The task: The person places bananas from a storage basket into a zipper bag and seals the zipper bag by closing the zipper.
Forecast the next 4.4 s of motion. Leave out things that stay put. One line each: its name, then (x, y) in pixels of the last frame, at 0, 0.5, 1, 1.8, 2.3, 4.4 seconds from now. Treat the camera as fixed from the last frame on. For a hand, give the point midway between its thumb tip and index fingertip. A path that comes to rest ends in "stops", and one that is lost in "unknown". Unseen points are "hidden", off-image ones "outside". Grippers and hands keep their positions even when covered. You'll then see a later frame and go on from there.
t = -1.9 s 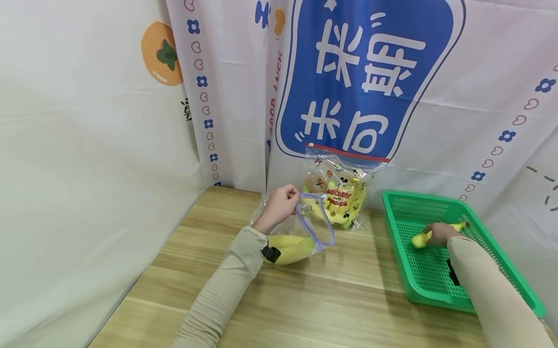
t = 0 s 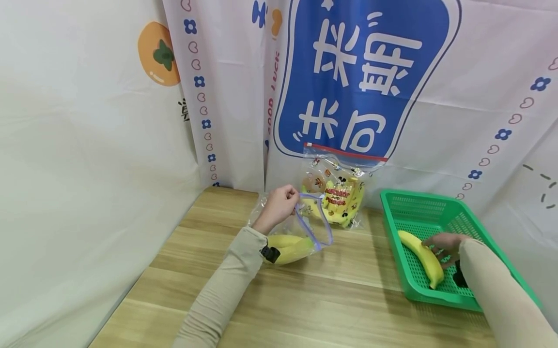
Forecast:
yellow banana: (425, 255) (421, 257) (412, 254) (412, 253) (410, 251) hidden
right hand: (414, 247) (409, 249) (401, 246) (399, 241) (396, 240) unknown

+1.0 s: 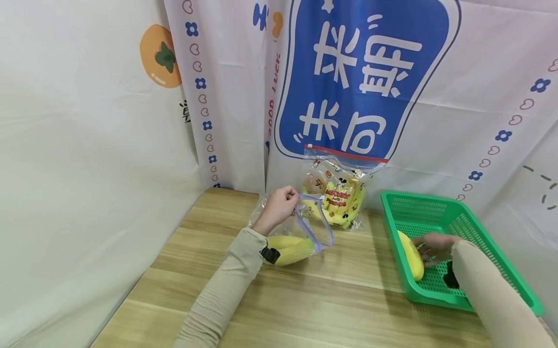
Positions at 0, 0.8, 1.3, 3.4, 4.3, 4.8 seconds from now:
yellow banana: (412, 255) (412, 254) (411, 252) hidden (376, 231) (358, 236)

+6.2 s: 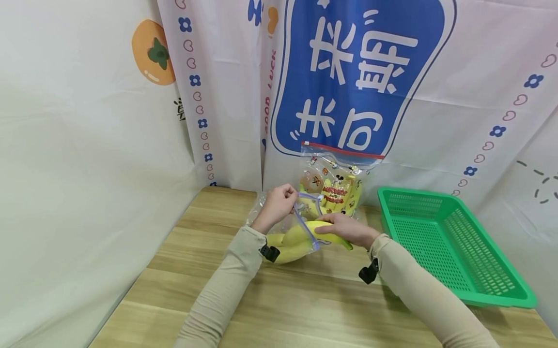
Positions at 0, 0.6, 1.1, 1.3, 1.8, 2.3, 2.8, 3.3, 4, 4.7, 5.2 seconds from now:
clear zipper bag with purple zip: (290, 231) (291, 231) (291, 231) (291, 231) (292, 231) (291, 230) (291, 229) (290, 229) (290, 230) (288, 237) (294, 244)
yellow banana: (316, 230) (304, 231) (299, 232) (296, 231) (294, 229) (288, 233) (286, 232) (286, 232) (287, 232) (285, 234) (292, 240)
left hand: (291, 195) (291, 195) (290, 194) (290, 194) (291, 193) (291, 193) (291, 193) (292, 194) (292, 194) (281, 192) (278, 192)
right hand: (305, 228) (300, 228) (298, 227) (298, 225) (302, 225) (304, 227) (309, 229) (303, 244) (302, 247) (317, 246) (329, 229)

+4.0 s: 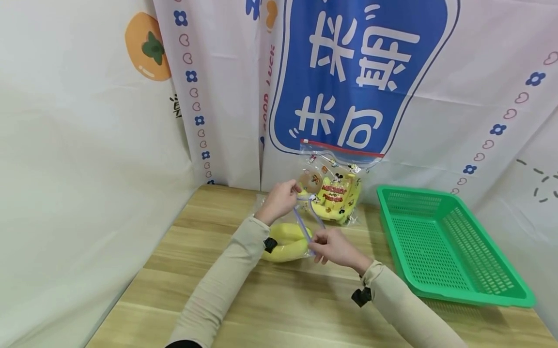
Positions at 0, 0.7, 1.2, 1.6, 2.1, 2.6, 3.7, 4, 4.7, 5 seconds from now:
clear zipper bag with purple zip: (289, 230) (287, 237) (293, 244) (298, 246) (303, 243) (304, 242) (307, 241) stops
yellow banana: (286, 232) (284, 234) (291, 240) (295, 241) (298, 248) (287, 274) (297, 277) stops
left hand: (291, 193) (280, 191) (276, 191) (277, 198) (272, 190) (267, 192) (261, 197) (263, 197) (274, 192) (276, 191)
right hand: (302, 248) (316, 247) (329, 229) (332, 218) (340, 214) (348, 211) (353, 202) (356, 199) (359, 197) (343, 191)

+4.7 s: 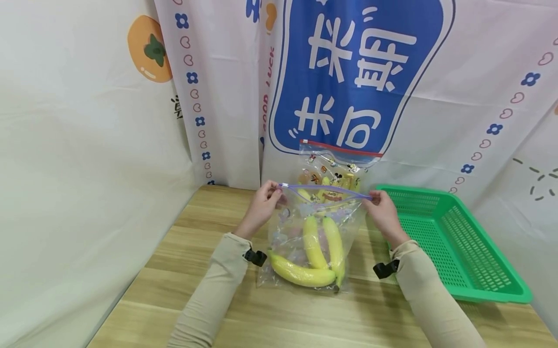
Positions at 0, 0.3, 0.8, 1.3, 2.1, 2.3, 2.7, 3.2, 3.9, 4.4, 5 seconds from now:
right hand: (358, 196) (342, 190) (303, 192) (285, 189) (279, 188) (278, 189) (281, 192) (285, 193) (287, 193) (291, 194) (299, 197)

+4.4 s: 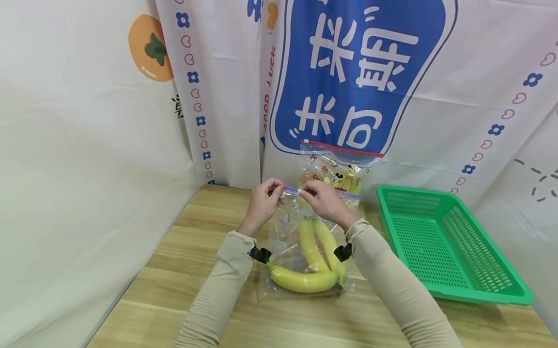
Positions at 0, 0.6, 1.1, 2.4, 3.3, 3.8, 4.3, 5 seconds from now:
left hand: (277, 188) (275, 187) (271, 187) (266, 186) (263, 185) (263, 184) (262, 184) (256, 183)
right hand: (292, 194) (300, 197) (306, 199) (322, 200) (335, 200) (340, 203) (340, 204) (349, 205)

